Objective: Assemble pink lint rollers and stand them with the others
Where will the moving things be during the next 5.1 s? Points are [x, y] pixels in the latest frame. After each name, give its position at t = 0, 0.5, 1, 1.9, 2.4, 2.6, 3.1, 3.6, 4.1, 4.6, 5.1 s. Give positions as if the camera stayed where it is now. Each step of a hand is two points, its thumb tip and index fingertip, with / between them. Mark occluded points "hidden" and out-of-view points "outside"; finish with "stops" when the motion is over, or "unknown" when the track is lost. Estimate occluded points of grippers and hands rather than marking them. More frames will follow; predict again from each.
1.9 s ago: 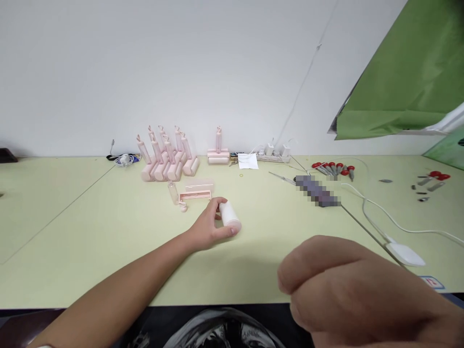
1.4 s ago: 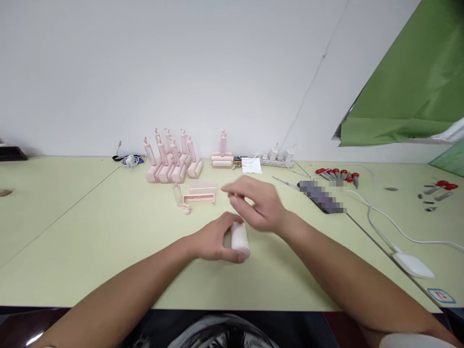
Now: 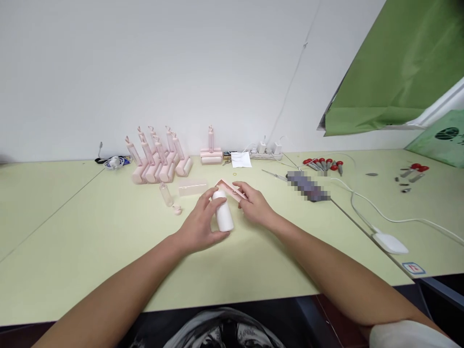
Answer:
white adhesive roll: [223, 212] [219, 206] [220, 205] [213, 211] [214, 211] [215, 210] [213, 211] [215, 213] [215, 213] [218, 211] [221, 217]
pink roller head frame: [231, 191] [229, 189] [230, 191] [225, 204] [224, 204] [225, 203] [225, 211] [226, 213] [227, 213] [228, 207] [232, 211]
left hand: [227, 231]/[227, 201] [224, 220]/[225, 199] [225, 222]/[214, 191] [223, 224]/[227, 205] [225, 225]/[225, 207] [227, 227]/[226, 207] [229, 241]/[223, 205] [230, 246]/[223, 203] [230, 245]/[222, 202] [232, 229]/[224, 201] [235, 243]/[225, 198]
right hand: [240, 199]/[230, 188] [238, 199]/[231, 180] [235, 204]/[228, 180] [222, 219]/[213, 195] [223, 217]/[222, 194] [223, 217]/[222, 193] [223, 217]/[218, 192] [225, 217]/[214, 193] [225, 214]/[214, 193] [226, 212]/[218, 191] [232, 194]/[217, 200]

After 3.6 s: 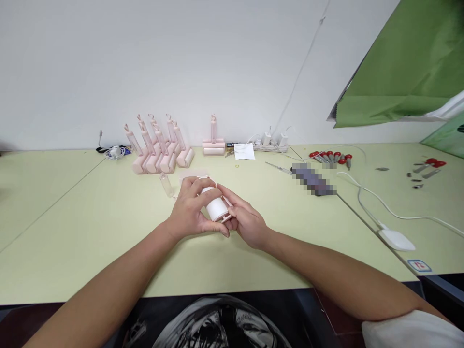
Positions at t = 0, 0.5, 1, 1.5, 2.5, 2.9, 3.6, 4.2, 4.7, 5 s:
white adhesive roll: [215, 205] [216, 205] [218, 203] [221, 209] [241, 189] [241, 189] [236, 188] stops
pink roller head frame: [227, 205] [227, 205] [229, 199] [233, 203] [240, 197] [240, 198] hidden hidden hidden hidden
clear pink handle tube: [167, 186] [167, 186] [167, 186] [167, 186] [167, 178] [177, 186] [202, 205] [208, 194] [217, 199] [222, 204]
pink end cap with heart loop: [178, 201] [178, 201] [178, 201] [178, 201] [178, 201] [176, 193] [230, 201] [227, 201] [233, 195] [234, 198]
left hand: [230, 239]/[224, 195] [230, 238]/[223, 194] [232, 221]/[225, 193] [235, 235]/[227, 190] [176, 178]/[169, 179] [181, 202]/[176, 200] [211, 184]/[208, 198] [199, 174]/[198, 184] [214, 201]/[213, 205] [218, 209]/[216, 215]
right hand: [226, 209]/[215, 185] [226, 206]/[215, 185] [227, 204]/[219, 183] [234, 186]/[218, 192] [240, 193]/[238, 184] [241, 189]/[240, 181] [224, 203]/[224, 202] [222, 205]/[221, 201] [232, 193]/[228, 191] [232, 195]/[236, 204]

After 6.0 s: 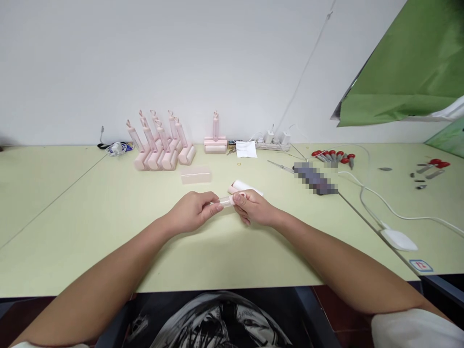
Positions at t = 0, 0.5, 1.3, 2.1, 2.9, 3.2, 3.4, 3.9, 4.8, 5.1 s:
pink roller head frame: [234, 190] [241, 195] [239, 191] [238, 191] [238, 194] [237, 195] [236, 196] [234, 198] stops
clear pink handle tube: [224, 202] [199, 185] [219, 199] [223, 200] [219, 209] [222, 207] stops
pink end cap with heart loop: [238, 198] [217, 206] hidden hidden [197, 233] hidden hidden hidden hidden hidden
left hand: [222, 205]/[216, 208] [200, 178]/[205, 184] [223, 204]/[221, 202] [222, 202]/[220, 212] [222, 202]/[225, 213] [225, 206]/[224, 215] [224, 204]/[222, 214] [223, 206]/[214, 217] stops
right hand: [232, 194]/[243, 210] [243, 179]/[243, 190] [240, 186]/[239, 184] [240, 184]/[238, 185] [240, 186]/[236, 184] [239, 188]/[235, 184] [238, 190]/[235, 185] [232, 194]/[234, 188] [229, 198]/[232, 189] [230, 198]/[232, 189]

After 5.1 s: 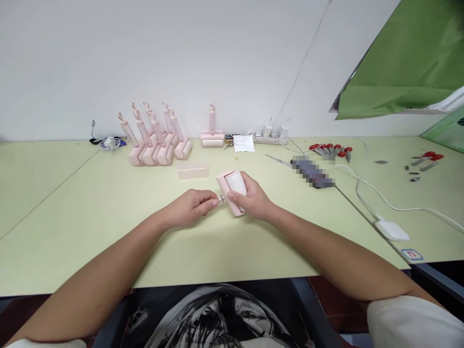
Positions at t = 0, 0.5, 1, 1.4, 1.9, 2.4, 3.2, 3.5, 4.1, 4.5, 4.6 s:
white adhesive roll: [237, 185] [235, 189] [245, 179] [241, 147] [226, 163] [217, 175] [215, 179] [214, 179] [215, 180] hidden hidden
pink roller head frame: [229, 195] [227, 198] [237, 185] [235, 158] [232, 172] [224, 183] [221, 186] [222, 186] [221, 186] [221, 189] [222, 190]
clear pink handle tube: [219, 200] [217, 202] [221, 193] [220, 176] [242, 198] [239, 203] [239, 207] [239, 208] [239, 208] [234, 203] [233, 202]
translucent pink roller cover: [193, 171] [193, 171] [193, 171] [193, 171] [192, 170] [196, 169] [205, 170] [206, 171] [206, 173] [207, 177] [208, 177]
left hand: [219, 203]/[212, 212] [220, 205]/[218, 210] [217, 196]/[212, 204] [216, 183]/[217, 195] [186, 172]/[182, 157] [191, 171]/[189, 164] [203, 176]/[206, 166] [203, 177]/[207, 166] [205, 183]/[210, 167] [206, 190]/[210, 168] [206, 190]/[210, 168]
right hand: [227, 193]/[229, 184] [224, 198]/[226, 185] [235, 180]/[237, 173] [232, 183]/[226, 176] [231, 181]/[227, 185] [225, 195]/[222, 196] [225, 199]/[221, 199] [225, 198]/[221, 199] [223, 200]/[222, 202] [227, 206]/[223, 203] [228, 206]/[225, 204]

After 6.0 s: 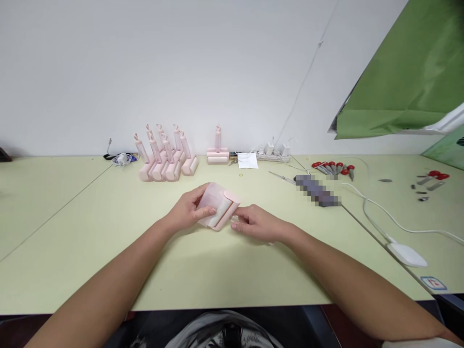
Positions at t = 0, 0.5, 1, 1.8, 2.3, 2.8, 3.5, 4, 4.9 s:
pink roller head frame: [227, 215] [226, 216] [222, 218] [246, 193] [241, 197] [213, 164] [216, 160] stops
clear pink handle tube: [236, 220] [236, 221] [244, 231] [267, 180] [259, 179] [221, 147] [216, 146] stops
pink end cap with heart loop: [270, 243] [273, 242] [270, 243] [285, 168] [274, 163] [222, 136] [216, 134] stops
translucent pink roller cover: [212, 203] [211, 205] [211, 214] [237, 197] [236, 205] [214, 172] [217, 165] stops
pink lint roller frame with handle: [188, 157] [188, 157] [188, 157] [188, 157] [188, 157] [188, 157] [188, 157] [186, 156] [241, 196]
translucent pink roller cover: [190, 170] [190, 170] [190, 170] [190, 170] [190, 170] [190, 170] [190, 170] [187, 171] [217, 200]
left hand: [217, 209]/[218, 192] [217, 212]/[218, 194] [220, 204]/[219, 192] [221, 203]/[224, 202] [227, 213]/[228, 216] [229, 218]/[232, 217] [229, 219]/[233, 218] [227, 217]/[231, 218] [221, 198]/[220, 195]
right hand: [232, 226]/[230, 226] [232, 229]/[224, 225] [230, 218]/[227, 224] [257, 179]/[256, 190] [247, 183]/[251, 190] [217, 157]/[222, 162] [217, 150]/[220, 149] [184, 156]/[188, 156] [239, 193]/[236, 192]

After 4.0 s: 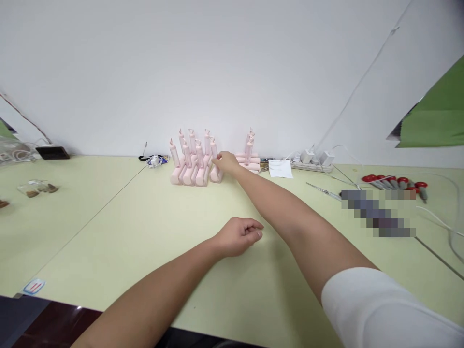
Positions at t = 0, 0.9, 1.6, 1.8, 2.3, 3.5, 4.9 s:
pink lint roller frame with handle: [215, 161] [283, 215] [308, 197] [300, 199] [287, 208] [250, 259] [249, 258]
translucent pink roller cover: [216, 177] [262, 219] [243, 204] [251, 209] [259, 209] stops
white adhesive roll: hidden hidden [280, 190] [274, 198] [262, 209] [252, 233] [247, 215]
left hand: [261, 233]/[264, 233] [259, 213]/[253, 207] [236, 198]/[228, 195] [238, 210]/[233, 195] [238, 205]/[238, 191] [257, 245]/[263, 234] [254, 220]/[248, 212]
right hand: [213, 161]/[216, 160] [282, 210]/[274, 207] [314, 192]/[304, 193] [307, 194]/[302, 193] [296, 204]/[288, 201] [264, 237]/[267, 229] [266, 232]/[264, 228]

